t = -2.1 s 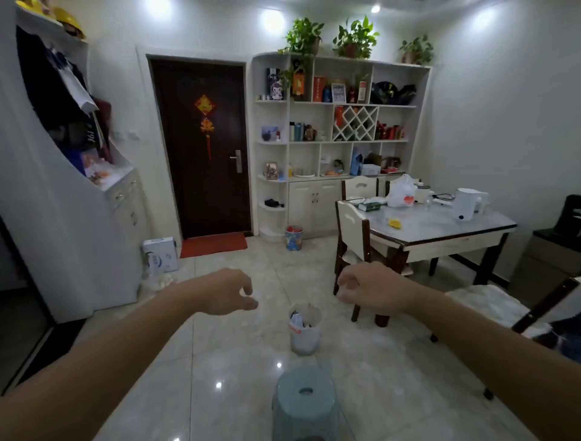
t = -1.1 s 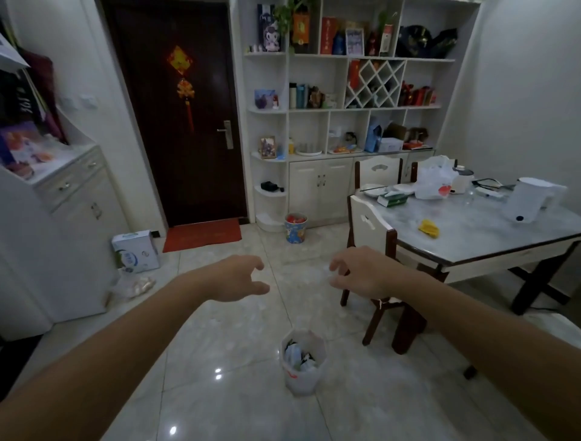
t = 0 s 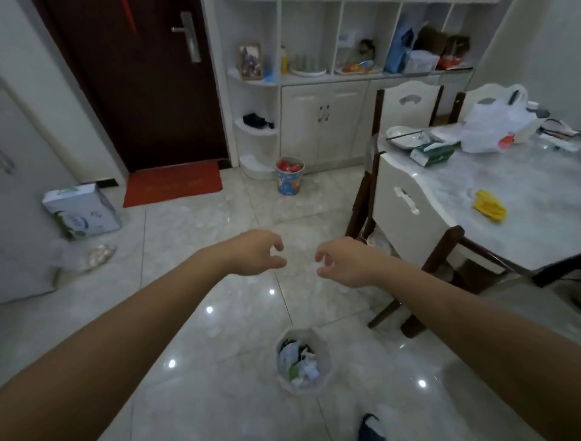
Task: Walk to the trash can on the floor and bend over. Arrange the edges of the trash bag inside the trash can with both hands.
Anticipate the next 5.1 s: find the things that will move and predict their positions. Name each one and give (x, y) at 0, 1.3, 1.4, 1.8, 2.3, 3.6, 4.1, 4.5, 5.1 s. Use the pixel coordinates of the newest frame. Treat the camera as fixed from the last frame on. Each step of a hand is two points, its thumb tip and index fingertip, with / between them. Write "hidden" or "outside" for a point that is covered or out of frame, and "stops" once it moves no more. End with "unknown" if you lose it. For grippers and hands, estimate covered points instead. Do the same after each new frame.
translucent plastic trash bag: (303, 361) (303, 359) (304, 360) (302, 360) (299, 363) (294, 369) stops
left hand: (288, 261)/(282, 248) (287, 335)/(284, 331) (285, 341)/(281, 336) (281, 369)/(276, 368) (272, 373)/(272, 368) (259, 385)/(262, 385) (252, 380)/(256, 378) (269, 376)/(269, 378) (283, 408)/(279, 400)
right hand: (315, 267)/(315, 258) (314, 342)/(313, 328) (314, 345)/(313, 330) (316, 350)/(320, 333) (318, 350)/(321, 342) (323, 355)/(322, 358) (322, 355)/(322, 358) (323, 355)/(323, 358) (326, 361)/(322, 373)

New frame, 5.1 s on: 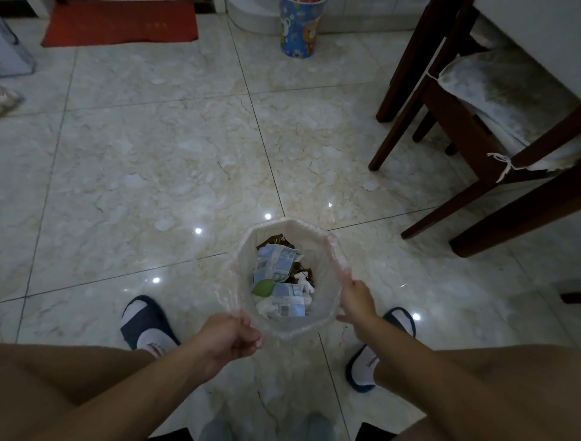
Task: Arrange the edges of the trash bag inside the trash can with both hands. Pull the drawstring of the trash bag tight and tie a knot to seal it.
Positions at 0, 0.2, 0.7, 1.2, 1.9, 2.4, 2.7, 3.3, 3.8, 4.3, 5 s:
translucent plastic trash bag: (284, 279) (286, 279) (287, 279) (288, 281) (289, 276) (288, 273) (290, 272) (291, 272) (295, 272) (288, 272) (290, 275)
left hand: (257, 339)/(249, 326) (267, 345)/(269, 336) (296, 341)/(287, 344) (297, 351)/(297, 356) (273, 297)/(281, 299) (281, 310)/(284, 313) (281, 307)/(285, 310) (281, 308)/(284, 311) (271, 285)/(280, 301) (234, 266)/(235, 272) (230, 248)/(226, 244)
right hand: (347, 267)/(335, 288) (348, 298)/(326, 305) (336, 318)/(327, 313) (338, 327)/(331, 329) (366, 282)/(353, 289) (345, 275)/(334, 273) (352, 261)/(342, 261) (364, 259)/(361, 256) (359, 240)/(355, 241) (341, 226)/(346, 223) (345, 233)/(350, 233)

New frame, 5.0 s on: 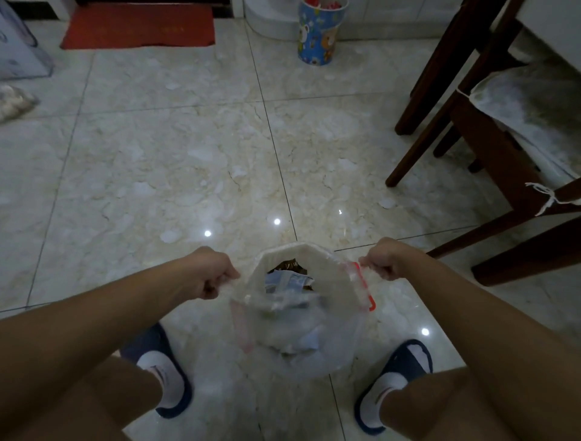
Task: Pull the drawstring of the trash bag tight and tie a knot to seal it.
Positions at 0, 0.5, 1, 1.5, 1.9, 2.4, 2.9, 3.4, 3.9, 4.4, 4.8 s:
translucent plastic trash bag: (300, 311) (298, 310) (298, 307) (298, 312) (300, 319) (305, 327) (313, 347) (310, 339) (300, 321) stops
left hand: (236, 280)/(232, 275) (227, 280)/(235, 281) (242, 259)/(238, 261) (251, 289)/(228, 290) (247, 283)/(259, 255) (279, 284)/(309, 245) (330, 321)/(342, 246) (337, 310)/(323, 262) (252, 282)/(254, 300) (194, 307)/(196, 304) (200, 292)/(201, 297)
right hand: (362, 264)/(368, 266) (351, 236)/(345, 249) (340, 215)/(329, 214) (347, 208)/(339, 227) (349, 262)/(361, 288) (339, 288)/(317, 275) (308, 297)/(295, 292) (326, 297)/(334, 297) (376, 266)/(384, 273) (389, 284)/(390, 286) (393, 279)/(396, 277)

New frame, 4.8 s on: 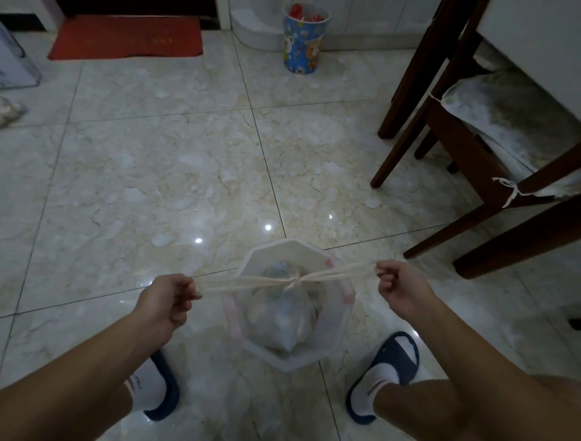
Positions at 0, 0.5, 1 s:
translucent plastic trash bag: (284, 309) (283, 319) (289, 327)
left hand: (192, 285)/(194, 289) (271, 274)/(274, 273) (290, 294)/(287, 296)
right hand: (375, 268)/(377, 266) (332, 273)/(335, 273) (308, 286)/(309, 285)

